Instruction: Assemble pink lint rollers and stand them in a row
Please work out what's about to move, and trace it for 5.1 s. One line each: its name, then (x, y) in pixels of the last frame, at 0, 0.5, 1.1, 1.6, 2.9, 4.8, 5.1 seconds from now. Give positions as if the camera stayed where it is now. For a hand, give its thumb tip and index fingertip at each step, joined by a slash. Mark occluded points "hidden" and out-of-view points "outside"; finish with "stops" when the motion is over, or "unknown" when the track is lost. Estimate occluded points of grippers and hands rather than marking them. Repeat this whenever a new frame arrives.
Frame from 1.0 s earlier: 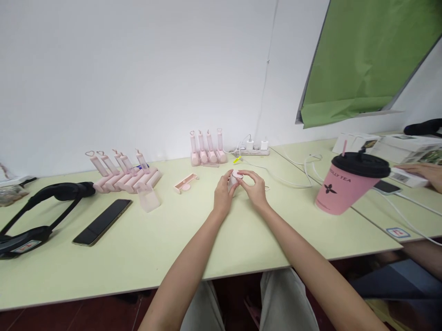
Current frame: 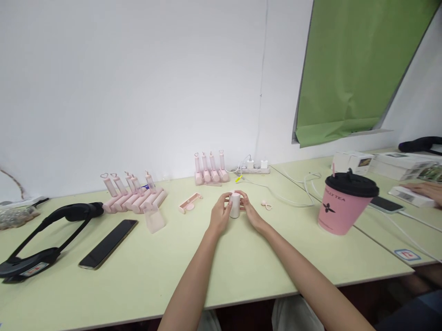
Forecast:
white lint roll: (235, 206) (244, 207) (251, 202) (258, 199) (245, 202) (248, 206) (245, 203)
pink round end cap: (235, 194) (246, 191) hidden hidden hidden hidden hidden
pink round end cap: (191, 206) (191, 206) (218, 207) (243, 207) (233, 287) hidden (240, 203)
left hand: (231, 202)/(233, 195) (222, 201)/(222, 189) (199, 203)/(200, 202) (243, 205)/(240, 204) (238, 205)/(238, 195) unknown
right hand: (246, 197)/(235, 192) (256, 190)/(243, 190) (270, 185)/(250, 185) (265, 186)/(261, 189) (253, 191)/(249, 194) (252, 193)/(254, 195) unknown

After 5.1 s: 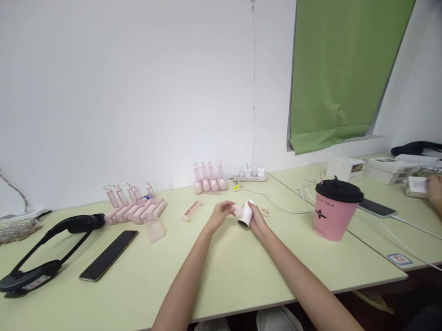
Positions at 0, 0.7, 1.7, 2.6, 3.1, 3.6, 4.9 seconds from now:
white lint roll: (243, 211) (235, 206) (229, 201) (215, 204) (215, 211) stops
pink round end cap: (237, 211) (227, 206) (223, 201) (205, 205) (205, 212) stops
translucent pink handle: (213, 193) (213, 193) (213, 193) (213, 193) (213, 193) (213, 193) (225, 197)
left hand: (238, 214)/(239, 214) (225, 206)/(225, 203) (224, 205)/(220, 194) (208, 204)/(208, 206) (200, 206)/(202, 204) (187, 214)/(184, 209) (222, 205)/(221, 194)

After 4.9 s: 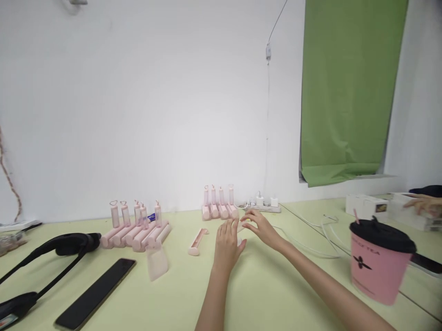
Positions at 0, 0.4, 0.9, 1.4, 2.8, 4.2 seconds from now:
translucent pink handle: (239, 227) (253, 248) (250, 253) (246, 254) (255, 261) (261, 249)
pink heart-loop handle cap: hidden (263, 248) (266, 252) (258, 256) (263, 259) (268, 246)
left hand: (240, 237)/(238, 223) (246, 252)/(245, 251) (244, 256)/(243, 255) (240, 256)/(239, 254) (250, 261)/(248, 263) (257, 252)/(255, 256)
right hand: (243, 223)/(240, 222) (262, 256)/(255, 234) (264, 256)/(261, 251) (257, 256)/(247, 244) (265, 260)/(264, 263) (267, 250)/(263, 255)

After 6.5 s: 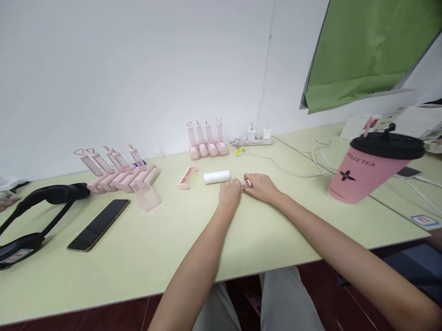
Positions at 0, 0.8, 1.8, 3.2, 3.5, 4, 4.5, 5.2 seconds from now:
white lint roll: (217, 177) (237, 177) (249, 171) (248, 171) (250, 171) (249, 173) (250, 175) (240, 167)
pink round end cap: (204, 178) hidden (246, 173) (236, 177) (236, 176) (236, 178) (236, 178) (226, 172)
pink roller frame: (187, 177) (187, 177) (189, 173) (247, 182) (251, 184) (253, 188) (252, 187) (243, 177)
translucent pink handle: (242, 186) (273, 158) stops
pink heart-loop handle cap: (248, 183) (280, 167) stops
left hand: (236, 187)/(236, 186) (224, 171)/(219, 168) (191, 182)/(183, 176) (247, 188)/(237, 167) (249, 190)/(238, 169) (247, 193)/(238, 176) (246, 189)/(238, 170) (238, 177)/(233, 167)
right hand: (247, 187)/(246, 184) (240, 179)/(243, 166) (250, 171)/(248, 164) (251, 171)/(254, 160) (253, 166)/(256, 162) (253, 165)/(255, 166) (252, 170)/(252, 170) (251, 169)/(250, 155)

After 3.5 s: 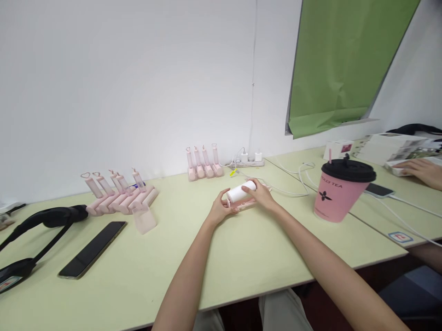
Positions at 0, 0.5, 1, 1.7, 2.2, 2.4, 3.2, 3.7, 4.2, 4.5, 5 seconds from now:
white lint roll: (241, 191) (241, 194) (241, 196) (232, 188) (233, 191) (232, 194) (233, 195) (240, 198) (249, 203) (233, 196) (223, 194)
pink round end cap: (229, 197) (229, 198) (229, 199) (220, 193) (222, 198) hidden hidden hidden hidden hidden hidden
pink roller frame: (242, 204) (244, 208) (243, 207) (234, 197) (237, 199) (239, 200) (240, 199) (245, 211) (256, 212) (241, 203) (230, 198)
left hand: (240, 210)/(230, 190) (238, 212)/(230, 197) (237, 208)/(230, 191) (230, 197)/(225, 188) (233, 201)/(229, 192) (241, 210)/(227, 182) (242, 204)/(235, 186) (251, 207)/(240, 192) (260, 212)/(240, 192) (246, 200)/(223, 183) (232, 193)/(224, 187)
right hand: (243, 187)/(246, 183) (243, 186)/(246, 187) (243, 191)/(243, 191) (241, 190)/(240, 177) (247, 185)/(242, 177) (243, 189)/(236, 180) (238, 191)/(235, 188) (245, 188)/(243, 193) (266, 179)/(252, 185) (248, 183)/(236, 184) (254, 188)/(253, 181)

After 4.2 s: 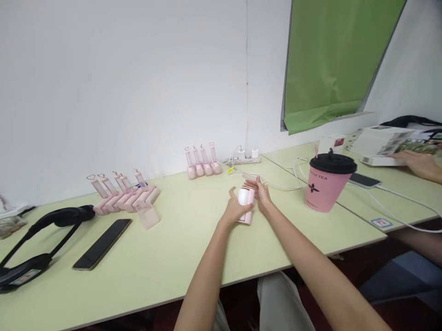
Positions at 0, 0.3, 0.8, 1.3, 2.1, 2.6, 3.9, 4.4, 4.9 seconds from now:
white lint roll: (244, 198) (228, 191) (218, 190) (209, 194) (211, 193) (210, 196) (207, 198) (207, 197) (212, 199)
pink roller frame: (249, 206) (235, 198) (225, 194) (218, 194) (219, 193) (218, 194) (214, 196) (214, 196) (219, 200)
translucent pink handle: (249, 177) (249, 177) (249, 177) (249, 177) (249, 177) (233, 186) (223, 192) (221, 194) (226, 199)
left hand: (253, 205)/(235, 188) (239, 195)/(219, 180) (227, 189)/(220, 183) (211, 184)/(207, 186) (213, 184)/(211, 184) (211, 186)/(213, 188) (208, 186)/(207, 186) (209, 187)/(207, 187) (217, 189)/(214, 189)
right hand: (258, 175)/(246, 181) (241, 179)/(231, 180) (249, 184)/(248, 177) (233, 184)/(234, 171) (228, 191)/(227, 185) (246, 188)/(240, 183) (229, 194)/(230, 189) (228, 197)/(226, 193) (227, 203)/(233, 200)

